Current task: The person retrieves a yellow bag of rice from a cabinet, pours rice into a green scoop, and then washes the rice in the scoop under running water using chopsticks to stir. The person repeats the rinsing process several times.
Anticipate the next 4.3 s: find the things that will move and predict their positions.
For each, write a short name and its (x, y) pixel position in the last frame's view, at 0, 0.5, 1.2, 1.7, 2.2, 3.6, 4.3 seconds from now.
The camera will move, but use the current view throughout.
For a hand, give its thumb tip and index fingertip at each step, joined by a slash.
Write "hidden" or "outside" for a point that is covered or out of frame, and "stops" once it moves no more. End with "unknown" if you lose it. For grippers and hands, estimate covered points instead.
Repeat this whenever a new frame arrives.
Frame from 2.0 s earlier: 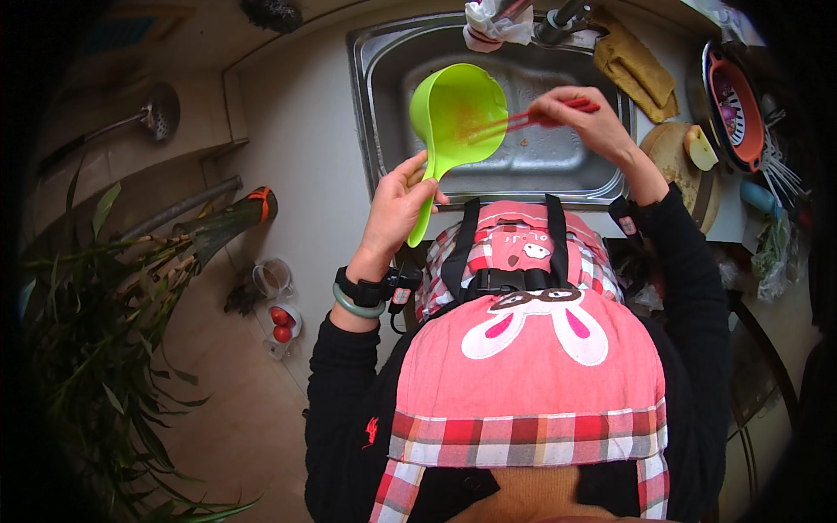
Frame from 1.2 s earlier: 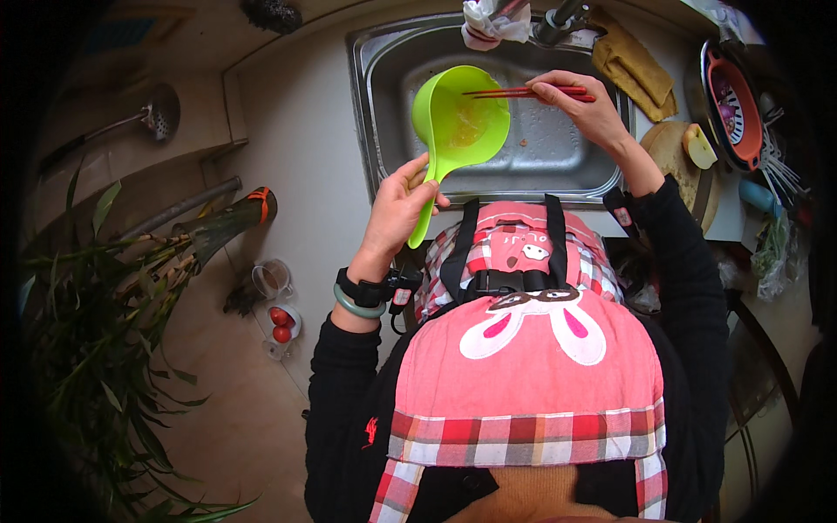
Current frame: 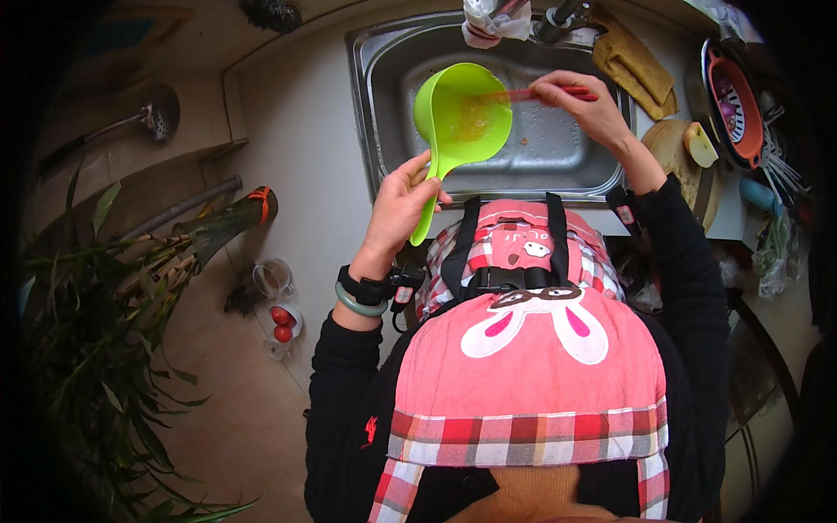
green plastic scoop: (462, 119) (461, 119) (444, 114) (430, 108) (414, 103) (370, 114) (363, 107)
pair of red chopsticks: (531, 94) (530, 106) (561, 81) (563, 83) (579, 79) (572, 100) (573, 102)
left hand: (438, 181)/(438, 151) (438, 182)/(438, 152) (423, 180)/(418, 150) (415, 185)/(405, 149) (406, 187)/(391, 149) (377, 206)/(356, 167) (374, 204)/(352, 163)
right hand: (540, 103)/(531, 104) (535, 109)/(528, 111) (591, 71)/(576, 69) (596, 76)/(579, 73) (617, 74)/(600, 72) (596, 88)/(582, 92) (596, 92)/(583, 93)

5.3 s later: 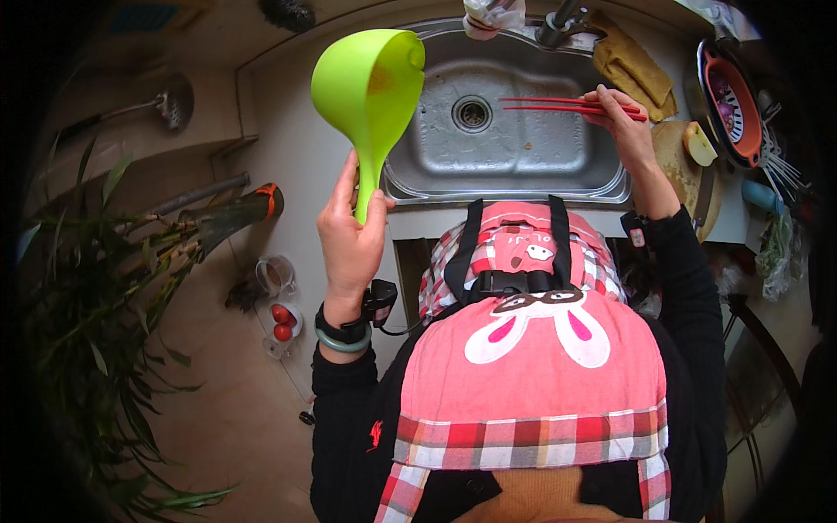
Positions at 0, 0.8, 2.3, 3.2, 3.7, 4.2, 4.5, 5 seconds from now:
green plastic scoop: (369, 97) (448, 103) (452, 105) (500, 99) (474, 95) (480, 104) (486, 112) (482, 115)
pair of red chopsticks: (575, 105) (595, 62) (605, 62) (650, 82) (568, 75) (544, 111) (553, 97) (547, 115)
metal faucet lever: (582, 25) (596, 43) (615, 44) (592, 27) stops
left hand: (376, 193)/(359, 154) (411, 178)/(409, 147) (419, 178)/(419, 148) (448, 165)/(465, 140) (447, 166)/(440, 132) (445, 168)/(447, 139) (446, 172)/(450, 144) (443, 172)/(450, 146)
right hand: (604, 90)/(588, 96) (594, 31)/(597, 45) (608, 30)/(609, 37) (674, 73)/(654, 74) (590, 81)/(578, 72) (560, 93)/(550, 93) (560, 96)/(554, 95) (558, 98)/(552, 101)

